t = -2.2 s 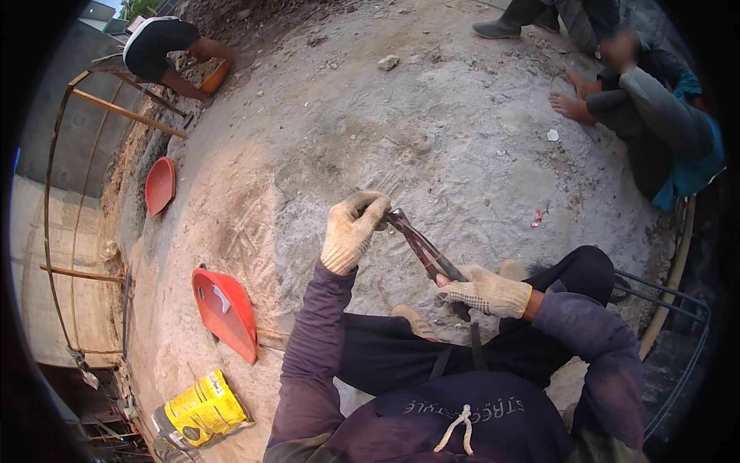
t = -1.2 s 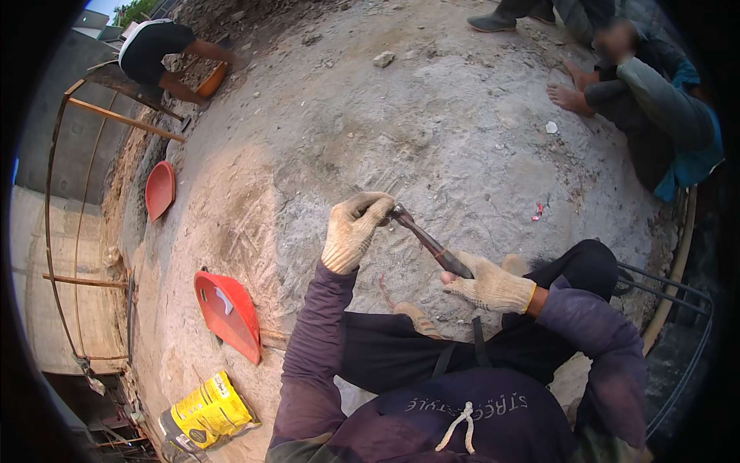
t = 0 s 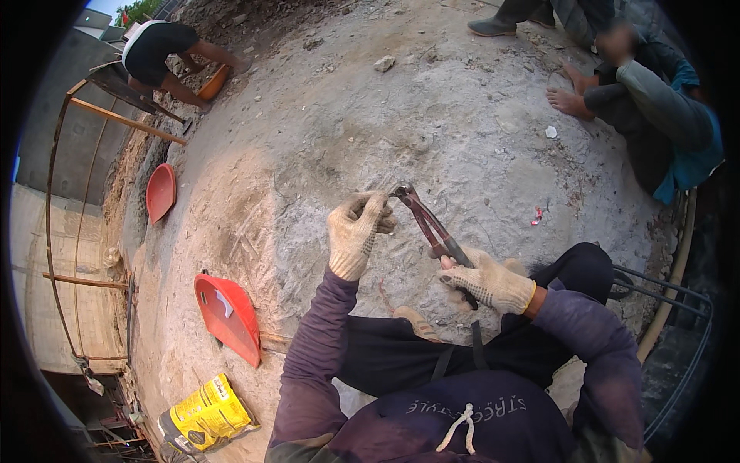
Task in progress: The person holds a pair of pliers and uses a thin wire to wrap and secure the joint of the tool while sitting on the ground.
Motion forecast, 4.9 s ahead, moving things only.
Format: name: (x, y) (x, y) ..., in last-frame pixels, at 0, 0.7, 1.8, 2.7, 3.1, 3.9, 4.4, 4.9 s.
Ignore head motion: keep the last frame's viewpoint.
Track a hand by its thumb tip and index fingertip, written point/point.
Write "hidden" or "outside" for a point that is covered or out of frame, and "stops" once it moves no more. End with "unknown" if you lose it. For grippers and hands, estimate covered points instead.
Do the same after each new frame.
thin metal wire: (392, 194) (392, 197) (391, 196) (401, 203) (390, 197) (387, 203) stops
left hand: (380, 196)/(383, 195) (376, 196)/(381, 196) (382, 198)/(383, 192) (391, 207)/(394, 199) (373, 197)/(377, 194) (364, 197)/(378, 194) (369, 198)/(382, 197) (373, 201)/(386, 199)
right hand: (441, 272)/(437, 265) (439, 277)/(439, 266) (438, 282)/(435, 266) (436, 285)/(452, 286) (434, 281)/(441, 282) (438, 288)/(438, 281) (438, 292)/(433, 280) (437, 284)/(432, 265)

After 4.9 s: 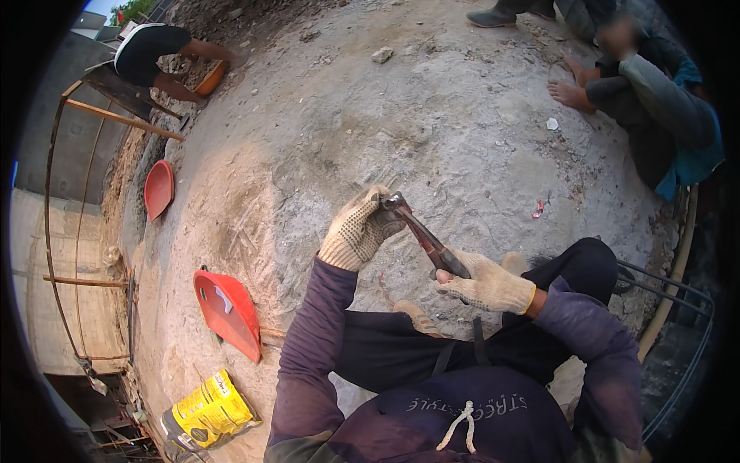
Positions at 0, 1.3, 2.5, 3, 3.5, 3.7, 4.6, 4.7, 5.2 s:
right hand: (438, 280)/(432, 259) (442, 280)/(439, 265) (439, 279)/(438, 245) (439, 281)/(447, 264) (436, 284)/(445, 283) (436, 283)/(438, 279) (437, 286)/(433, 272) (438, 286)/(434, 270) (440, 276)/(436, 259)

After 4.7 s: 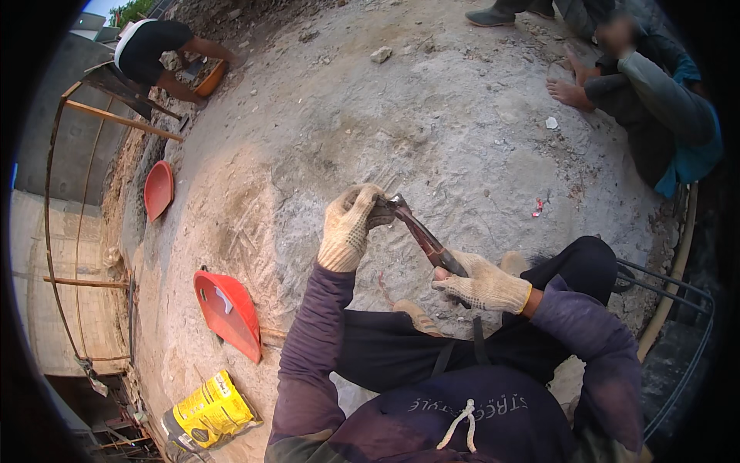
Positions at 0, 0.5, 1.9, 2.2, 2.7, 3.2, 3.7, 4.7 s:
right hand: (437, 285)/(433, 269) (439, 275)/(435, 258) (436, 283)/(429, 258) (435, 281)/(431, 260) (436, 284)/(445, 268) (430, 295)/(445, 293) (431, 286)/(440, 286) (433, 288)/(430, 272)

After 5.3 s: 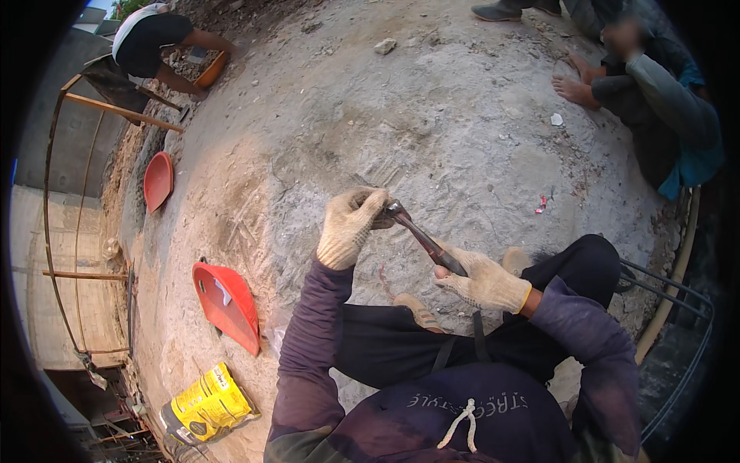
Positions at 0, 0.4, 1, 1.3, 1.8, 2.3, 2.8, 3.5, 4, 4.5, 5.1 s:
left hand: (381, 191)/(386, 197) (382, 191)/(387, 197) (375, 190)/(386, 196) (374, 187)/(386, 194) (380, 188)/(389, 193) (382, 192)/(389, 195) (375, 185)/(387, 190) (380, 188)/(390, 194) (384, 189)/(392, 195) (333, 183)/(312, 161) outside
right hand: (436, 277)/(431, 246) (437, 275)/(437, 246) (435, 281)/(439, 277) (435, 280)/(438, 276) (438, 275)/(435, 258) (435, 275)/(436, 270) (436, 276)/(436, 268) (434, 277)/(434, 263) (437, 275)/(433, 249) stops

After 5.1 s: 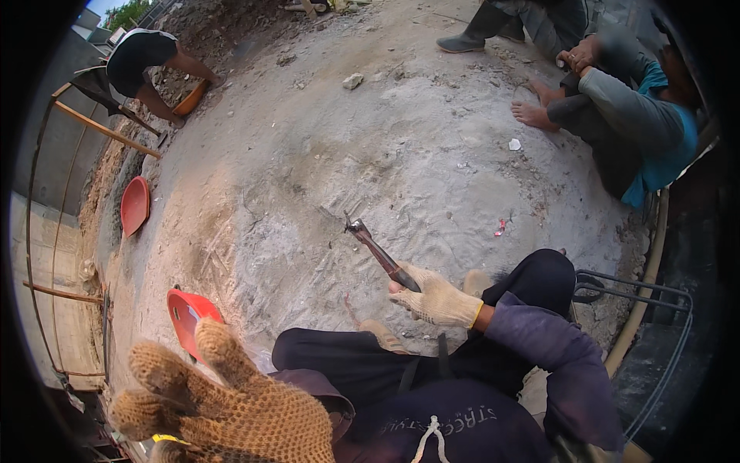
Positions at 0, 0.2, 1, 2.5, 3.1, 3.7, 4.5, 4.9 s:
red-handled pincer pliers: (386, 262) (394, 258) (393, 270) (399, 265) (404, 259) (401, 255) (394, 271) (400, 269)
left hand: outside (316, 218)/(299, 201) (352, 231)/(353, 224) (340, 218)/(347, 229) (344, 231)/(353, 235) (334, 226)/(347, 226) (346, 228)/(350, 229) (345, 228)/(353, 228)
right hand: (394, 294)/(389, 272) (396, 294)/(390, 269) (398, 298)/(396, 278) (409, 289)/(402, 252) (425, 275)/(408, 239) (421, 274)/(406, 234) (402, 299)/(398, 284) (414, 293)/(402, 260)

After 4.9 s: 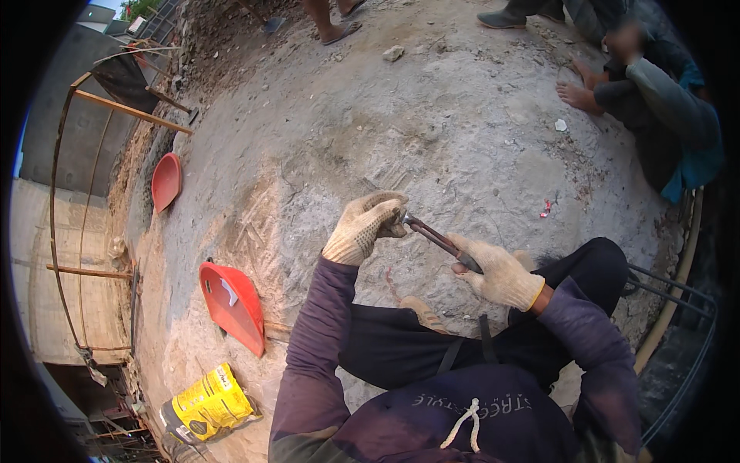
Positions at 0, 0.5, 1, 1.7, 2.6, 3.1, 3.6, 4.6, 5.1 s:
left hand: (394, 201)/(401, 202) (386, 194)/(391, 192) (388, 195)/(392, 191) (386, 191)/(395, 192) (389, 193)/(393, 192) (389, 192)/(392, 189) (390, 194)/(393, 192) stops

